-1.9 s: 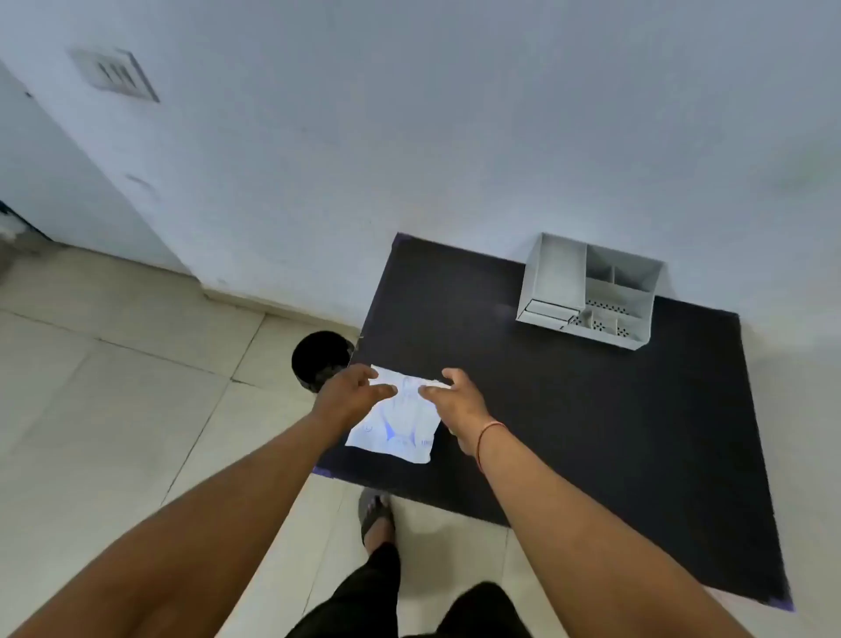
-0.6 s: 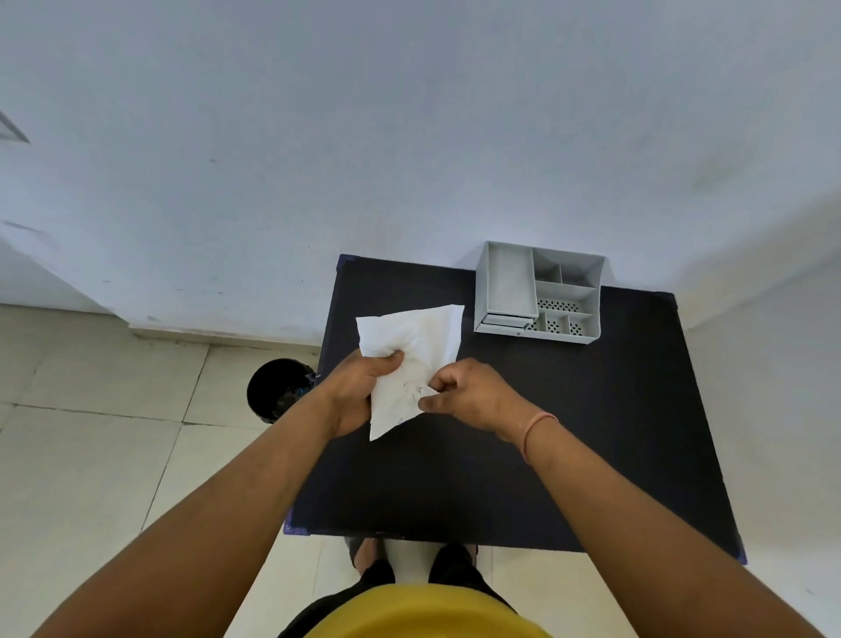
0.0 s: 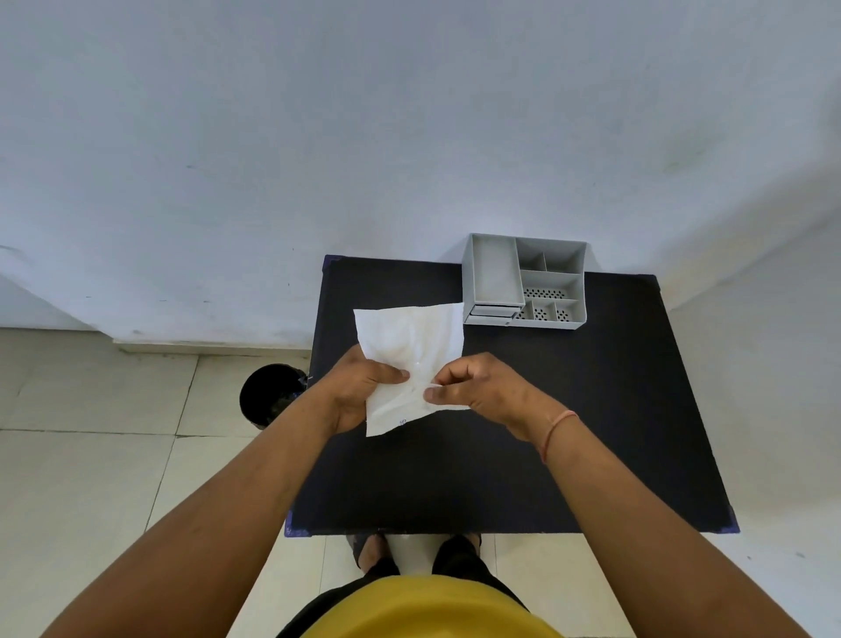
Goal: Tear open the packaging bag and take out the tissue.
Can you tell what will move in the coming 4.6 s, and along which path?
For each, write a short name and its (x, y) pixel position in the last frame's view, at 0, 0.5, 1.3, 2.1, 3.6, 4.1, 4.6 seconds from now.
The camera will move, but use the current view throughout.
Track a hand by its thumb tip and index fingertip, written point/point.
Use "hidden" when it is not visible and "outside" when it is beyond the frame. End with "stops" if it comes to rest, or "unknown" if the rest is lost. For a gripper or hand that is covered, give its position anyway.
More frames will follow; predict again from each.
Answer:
white packaging bag with blue print: (413, 362) (435, 349) (460, 391) (428, 427) (486, 419) (516, 429) (507, 422)
left hand: (409, 376)/(410, 345) (381, 327)/(408, 366) (443, 353)/(458, 366) (446, 360)/(453, 391) (460, 400)/(467, 385) (489, 407)/(485, 393) (445, 388)/(456, 396)
right hand: (429, 396)/(431, 396) (450, 349)/(456, 339) (469, 393)/(464, 384) (463, 389)/(443, 385) (528, 428)/(517, 409) (566, 419)/(557, 422) (542, 417)/(530, 420)

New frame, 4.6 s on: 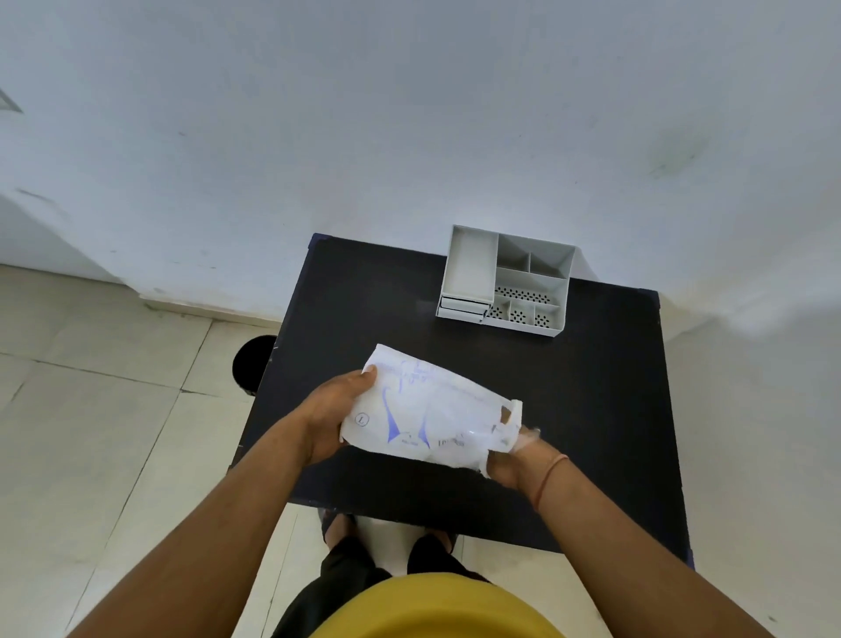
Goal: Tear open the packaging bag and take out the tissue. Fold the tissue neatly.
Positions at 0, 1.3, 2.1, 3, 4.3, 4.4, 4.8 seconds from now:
white packaging bag with blue print: (427, 413) (348, 432) stops
white tissue stack: hidden (374, 369) (382, 363) (373, 343) (382, 355) (387, 360) (422, 370)
left hand: (370, 371)/(385, 381) (355, 341)/(389, 358) (383, 354)/(387, 361) (384, 341)/(383, 331) (389, 387)/(400, 367) (393, 388)/(402, 366) (395, 307)/(437, 347)
right hand: (468, 415)/(453, 416) (384, 396)/(403, 364) (399, 430)/(419, 379) (392, 398)/(393, 362) (368, 384)/(382, 384) (376, 383)/(412, 371) (420, 396)/(432, 383)

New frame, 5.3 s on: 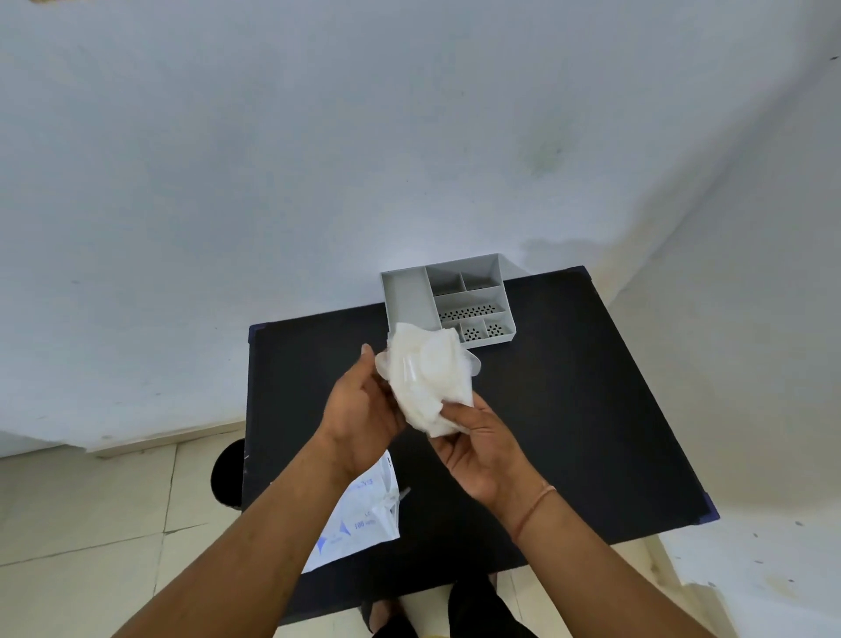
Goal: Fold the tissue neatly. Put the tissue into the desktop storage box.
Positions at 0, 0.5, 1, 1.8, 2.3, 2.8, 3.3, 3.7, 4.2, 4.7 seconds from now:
white tissue stack: (428, 378) (438, 393) (474, 385) (464, 395) (476, 384) (477, 390) (468, 389) (464, 375) (455, 366) (425, 371)
small gray storage box drawer: (418, 346) (418, 346) (418, 346) (418, 346) (418, 346) (418, 346) (420, 339) (419, 337) (404, 325) (404, 325)
left hand: (373, 350)/(409, 356) (436, 381)/(427, 377) (456, 370)/(447, 361) (449, 398)/(444, 376) (413, 344)/(417, 356) (406, 353)/(407, 351) (406, 349)/(406, 347) (411, 368)/(413, 366) (393, 370)/(385, 383) (419, 377)/(415, 371)
right hand: (437, 406)/(435, 381) (453, 403)/(454, 378) (487, 393)/(478, 381) (479, 398)/(471, 373) (494, 402)/(485, 388) (486, 412)/(481, 399) (473, 412)/(474, 393) (464, 398)/(461, 387) (456, 384)/(459, 375) (439, 371)/(439, 367)

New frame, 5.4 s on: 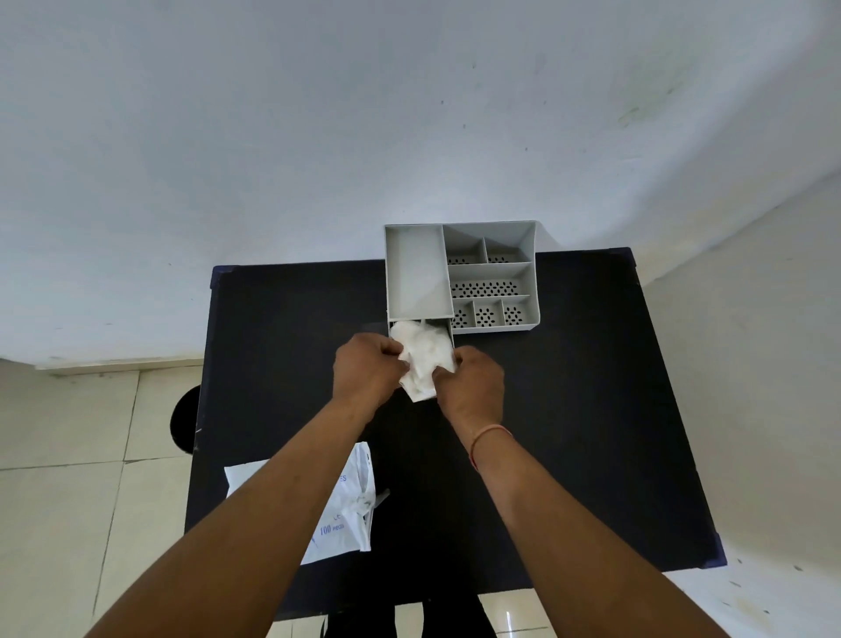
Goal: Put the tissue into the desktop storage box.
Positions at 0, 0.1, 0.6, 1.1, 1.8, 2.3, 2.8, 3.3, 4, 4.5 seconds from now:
white tissue stack: (422, 355) (422, 354) (425, 342) (422, 344) (423, 344) (420, 341) (415, 348) (422, 344) (422, 336) (424, 329)
small gray storage box drawer: (422, 385) (422, 385) (422, 385) (422, 385) (422, 385) (422, 385) (422, 385) (422, 385) (432, 342) (429, 334)
left hand: (399, 367)/(403, 352) (394, 365)/(407, 360) (405, 353)/(414, 351) (398, 366)/(399, 350) (417, 374)/(407, 339) (431, 390)/(432, 340) (398, 396)/(401, 367) (399, 383)/(397, 379) (400, 373)/(398, 360) (396, 357)/(402, 344)
right hand: (437, 370)/(445, 369) (439, 363)/(445, 363) (443, 357)/(440, 350) (436, 359)/(443, 339) (433, 361)/(435, 330) (443, 362)/(443, 334) (424, 384)/(422, 342) (442, 379)/(436, 368) (444, 363)/(439, 353) (446, 348)/(446, 339)

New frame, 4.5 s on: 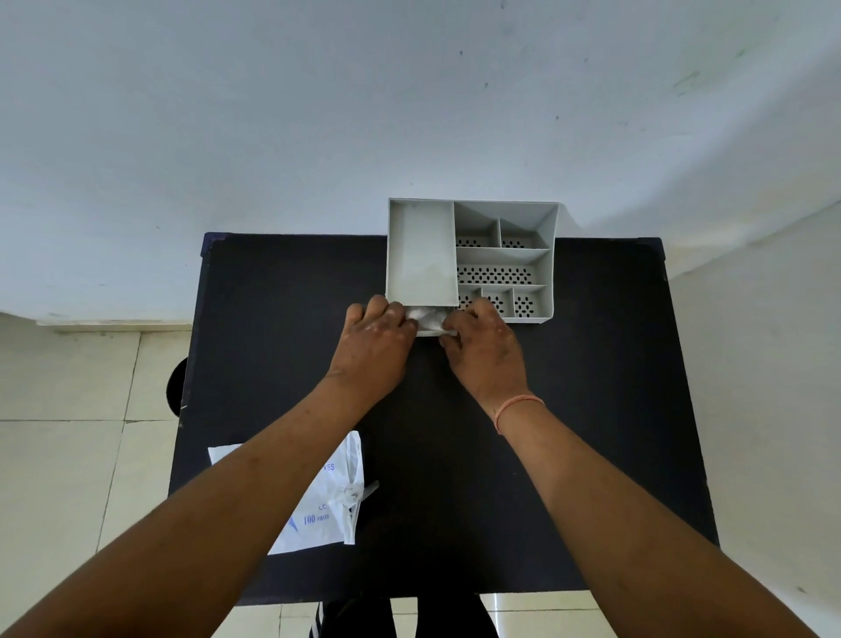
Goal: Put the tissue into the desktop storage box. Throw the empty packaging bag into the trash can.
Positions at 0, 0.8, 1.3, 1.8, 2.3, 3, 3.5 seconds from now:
white packaging bag with blue print: (305, 500) (305, 500) (305, 500) (265, 529) (205, 590) outside outside
small gray storage box drawer: (427, 330) (421, 313) stops
left hand: (393, 346)/(400, 332) (394, 312)/(379, 288) (330, 417)/(294, 393) (289, 522)/(238, 495) (242, 570)/(211, 509) outside/(24, 502) outside
right hand: (447, 339)/(449, 330) (451, 309)/(463, 303) (364, 409)/(369, 387) (313, 487)/(326, 442) (271, 536)/(283, 511) (58, 439)/(69, 444) outside

